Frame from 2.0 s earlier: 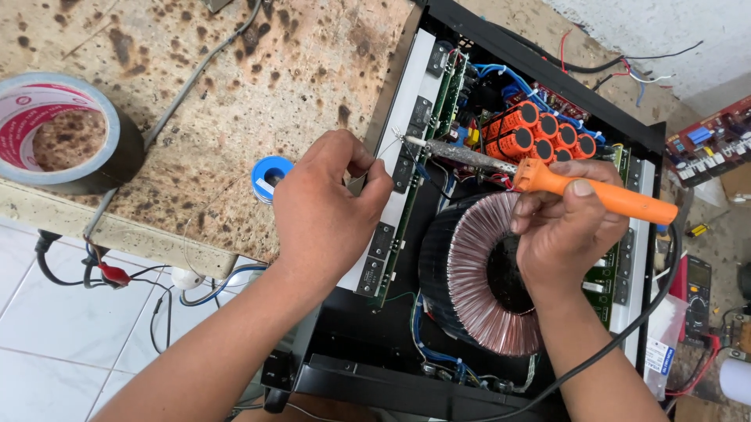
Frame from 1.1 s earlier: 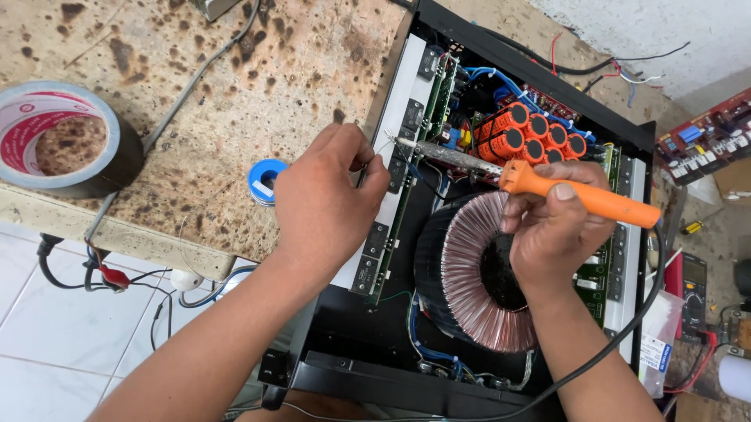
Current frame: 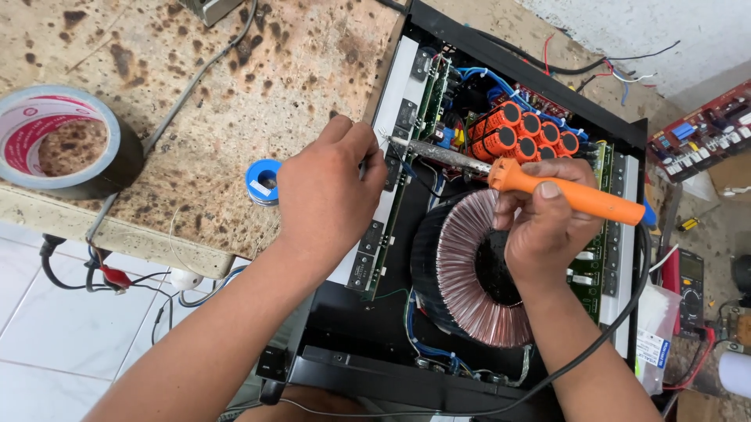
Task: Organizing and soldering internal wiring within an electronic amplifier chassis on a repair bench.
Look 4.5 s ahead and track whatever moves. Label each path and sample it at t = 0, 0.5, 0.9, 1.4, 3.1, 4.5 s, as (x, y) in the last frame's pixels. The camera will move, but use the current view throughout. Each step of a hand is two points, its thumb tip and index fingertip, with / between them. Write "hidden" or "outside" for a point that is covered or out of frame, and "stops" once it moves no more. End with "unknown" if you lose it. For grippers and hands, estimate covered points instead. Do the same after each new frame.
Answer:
orange-handled soldering iron: (513, 177) (512, 178) (511, 175) (511, 175) (576, 214) outside
left hand: (366, 150)/(361, 166) (389, 173)/(398, 162) (392, 178)/(400, 158) (391, 178)/(397, 155) (395, 187)/(402, 153) (3, 273)/(21, 264)
right hand: (545, 182)/(534, 176) (546, 182)/(530, 178) (546, 180)/(530, 174) (546, 182)/(534, 174) (618, 248)/(605, 218) (330, 30)/(332, 28)

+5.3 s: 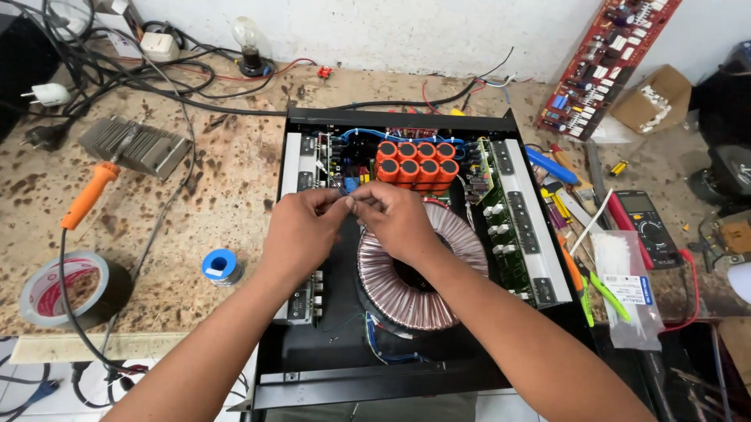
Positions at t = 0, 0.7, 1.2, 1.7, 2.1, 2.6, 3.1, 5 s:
black cable with blue connector: (351, 199) (348, 200) (344, 204) (341, 199) (337, 195) (386, 136) (355, 151) hidden
left hand: (343, 202)/(341, 198) (345, 183)/(344, 174) (340, 184)/(339, 177) (331, 180)/(334, 169) (328, 175)/(331, 165) (301, 262)/(314, 248) (315, 338)/(325, 320) unknown
right hand: (354, 205)/(347, 199) (354, 204)/(347, 203) (354, 211)/(350, 215) (357, 212)/(351, 217) (347, 205)/(344, 197) (389, 148)/(387, 134) (357, 148)/(356, 156) (350, 163)/(349, 162)

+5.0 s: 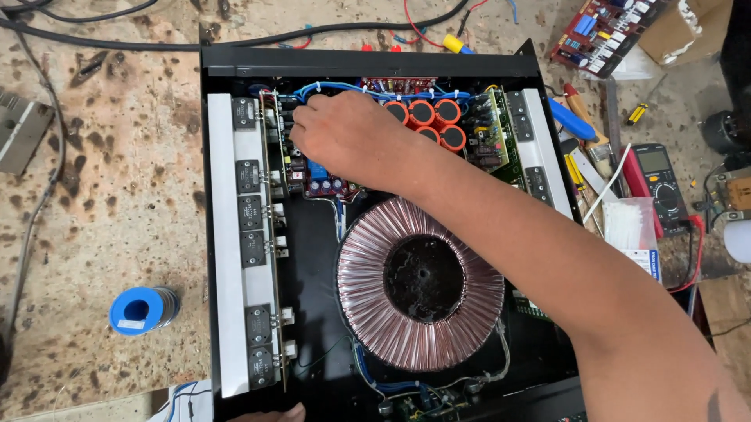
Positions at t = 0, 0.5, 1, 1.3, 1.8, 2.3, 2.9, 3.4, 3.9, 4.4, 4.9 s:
black cable with blue connector: hidden hidden hidden (319, 132) (342, 174) (340, 196) (352, 206) (337, 196) (341, 193) (347, 179) (374, 174)
right hand: (313, 134)/(311, 133) (306, 137)/(322, 147) (331, 143)/(328, 159) (329, 99)/(327, 122) (362, 200)/(349, 182) (357, 219)/(350, 227) (458, 160)/(421, 164) (438, 177)/(416, 186) (456, 184)/(436, 166) (461, 177)/(431, 165) (471, 166)/(431, 157)

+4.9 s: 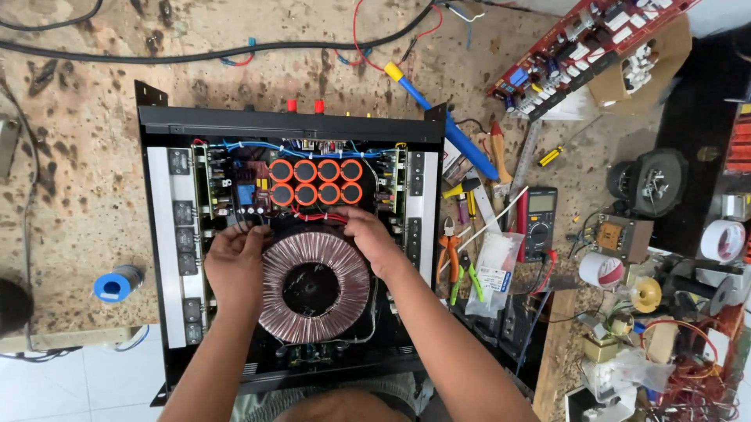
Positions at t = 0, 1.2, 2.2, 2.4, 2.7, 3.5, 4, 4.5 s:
black cable with blue connector: (270, 231) (266, 226) (252, 230) (251, 233) (256, 229) (251, 231) (248, 234) (251, 228)
left hand: (256, 228)/(249, 227) (260, 224)/(264, 220) (257, 238)/(261, 246) (247, 240)/(254, 244) (262, 238)/(264, 242) (258, 239)/(261, 244) (245, 241)/(253, 239) (258, 241)/(261, 239)
right hand: (342, 236)/(324, 212) (275, 250)/(273, 227) (268, 257)/(254, 243) (267, 256)/(260, 244) (272, 253)/(265, 239) (255, 266)/(255, 234) (257, 266)/(253, 223) (257, 267)/(257, 236)

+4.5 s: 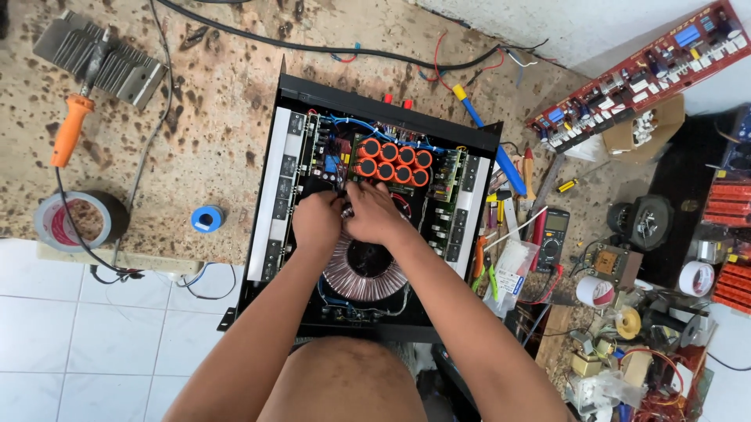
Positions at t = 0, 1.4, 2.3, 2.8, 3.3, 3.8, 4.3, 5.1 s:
left hand: (340, 204)/(339, 204) (326, 201)/(324, 212) (328, 201)/(326, 202) (327, 205)/(329, 200) (329, 205)/(329, 196) (329, 205)/(324, 197) (332, 205)/(330, 204) (324, 205)/(322, 207)
right hand: (348, 221)/(347, 197) (354, 217)/(344, 176) (353, 220)/(342, 172) (350, 218)/(341, 174) (351, 218)/(342, 174) (351, 220)/(342, 176) (352, 219)/(343, 177) (356, 220)/(346, 181)

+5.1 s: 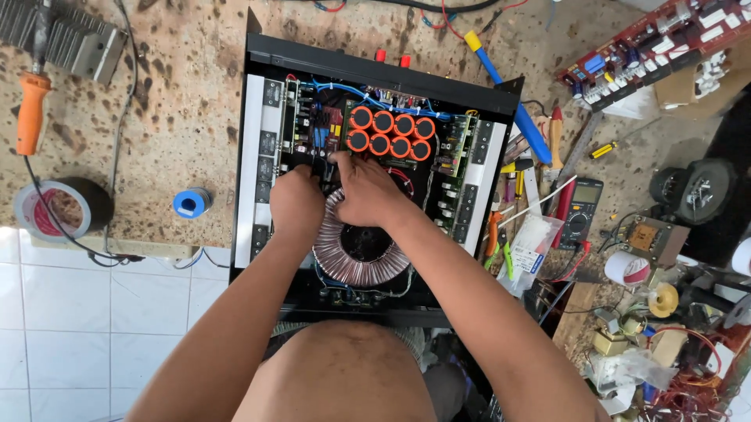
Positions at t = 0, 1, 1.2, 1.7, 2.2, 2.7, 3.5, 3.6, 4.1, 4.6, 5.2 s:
left hand: (312, 184)/(311, 186) (324, 174)/(318, 166) (328, 181)/(319, 168) (325, 185)/(320, 184) (327, 174)/(323, 156) (308, 166)/(316, 154) (309, 130)/(309, 133) (310, 129)/(311, 132) (317, 129)/(320, 127) (324, 182)/(315, 181) (312, 181)/(308, 188)
right hand: (343, 204)/(332, 158) (342, 200)/(335, 157) (342, 200)/(336, 160) (336, 201)/(326, 169) (340, 192)/(330, 169) (344, 192)/(336, 175) (340, 193)/(330, 181) (339, 192)/(330, 184) (338, 191)/(328, 176) (342, 193)/(331, 162) (418, 225)/(432, 197)

